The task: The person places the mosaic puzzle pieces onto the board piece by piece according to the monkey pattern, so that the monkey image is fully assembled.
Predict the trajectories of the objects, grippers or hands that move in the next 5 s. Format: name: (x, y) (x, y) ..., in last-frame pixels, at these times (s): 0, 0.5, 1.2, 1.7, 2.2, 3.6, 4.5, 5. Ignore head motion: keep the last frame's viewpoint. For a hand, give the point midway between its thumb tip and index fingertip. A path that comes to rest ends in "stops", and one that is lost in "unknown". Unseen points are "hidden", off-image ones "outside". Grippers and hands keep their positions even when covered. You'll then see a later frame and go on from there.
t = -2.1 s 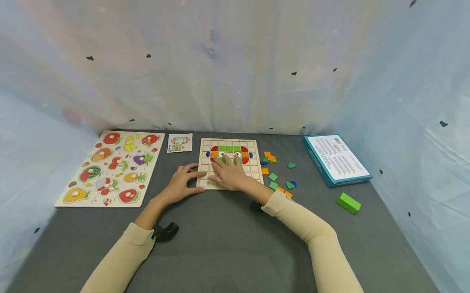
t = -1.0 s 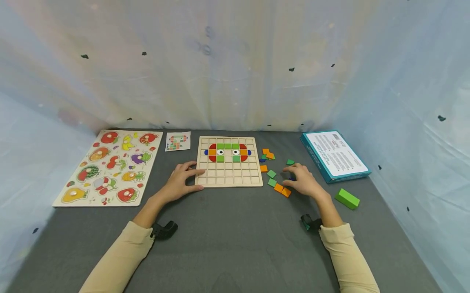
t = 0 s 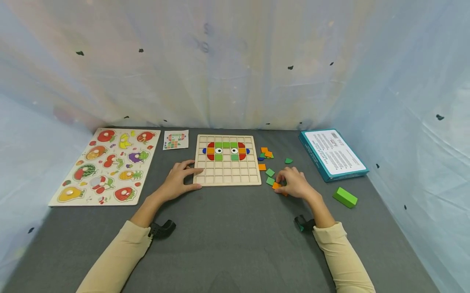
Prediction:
orange square tile: (276, 186) (271, 180) (218, 162) stops
orange square tile: (269, 154) (269, 154) (269, 154) (269, 154) (269, 154) (227, 162) stops
right hand: (273, 188) (265, 183) (214, 161) (213, 169) (227, 164) (225, 160) (220, 173) (249, 164)

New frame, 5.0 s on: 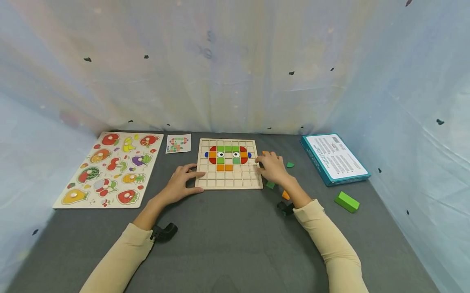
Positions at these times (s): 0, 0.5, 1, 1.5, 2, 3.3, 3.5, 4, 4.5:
orange square tile: (263, 169) (263, 167) (228, 174) stops
orange square tile: (286, 195) (286, 195) (286, 195) (286, 195) (286, 195) (233, 179) (230, 181) stops
right hand: (250, 168) (258, 167) (227, 173) (224, 179) (228, 190) (230, 179) (227, 179) (231, 181) (223, 200)

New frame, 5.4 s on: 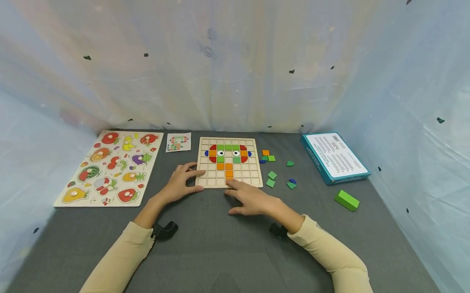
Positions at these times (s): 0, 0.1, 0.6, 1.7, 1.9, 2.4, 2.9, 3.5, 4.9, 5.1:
green square tile: (272, 175) (272, 175) (272, 175) (262, 167) (242, 165) (220, 172) stops
green square tile: (270, 183) (270, 183) (270, 183) (270, 183) (270, 183) (270, 183) (270, 183) (270, 183) (221, 181) (221, 181)
right hand: (223, 203) (224, 204) (231, 198) (256, 169) (238, 167) (216, 170) (218, 172) (273, 184) (217, 179) (218, 179)

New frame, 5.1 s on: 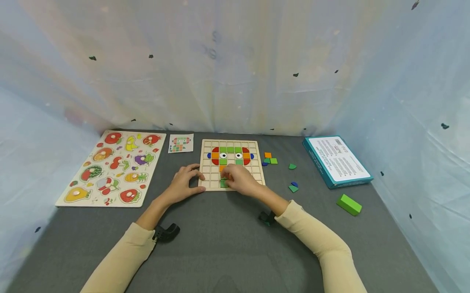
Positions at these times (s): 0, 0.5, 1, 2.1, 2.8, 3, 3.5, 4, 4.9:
light green square tile: (274, 161) (274, 161) (274, 161) (274, 161) (272, 158) (245, 164) (216, 176) stops
right hand: (220, 181) (220, 202) (222, 191) (284, 165) (266, 159) (241, 164) (211, 176) (227, 176) (285, 190)

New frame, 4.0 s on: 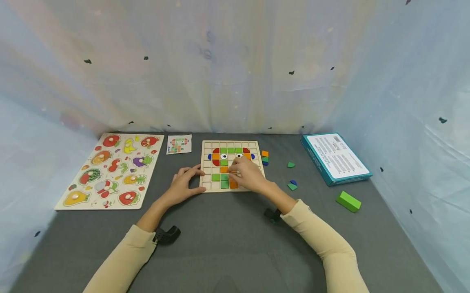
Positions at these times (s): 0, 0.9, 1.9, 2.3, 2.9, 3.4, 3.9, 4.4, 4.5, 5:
green quarter-circle tile: (292, 186) (289, 187) (242, 176) stops
green quarter-circle tile: (291, 164) (291, 164) (291, 164) (291, 164) (286, 167) (283, 170) (219, 166) (216, 169) stops
right hand: (225, 176) (284, 188) (236, 174) (238, 181) (277, 163) (278, 168) (216, 167) (212, 168) (211, 166) (208, 178)

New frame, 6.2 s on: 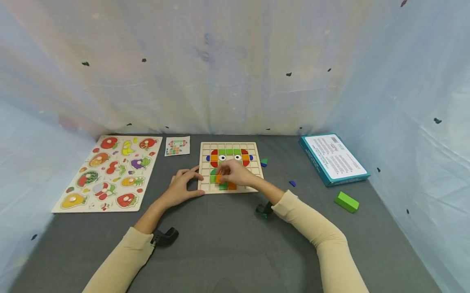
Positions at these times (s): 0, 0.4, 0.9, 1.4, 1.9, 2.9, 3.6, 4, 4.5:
green quarter-circle tile: (264, 161) (264, 161) (264, 161) (264, 161) (264, 162) (207, 187) stops
right hand: (215, 177) (209, 186) (214, 198) (220, 188) (261, 163) (201, 184) (199, 201) (205, 199) (278, 177)

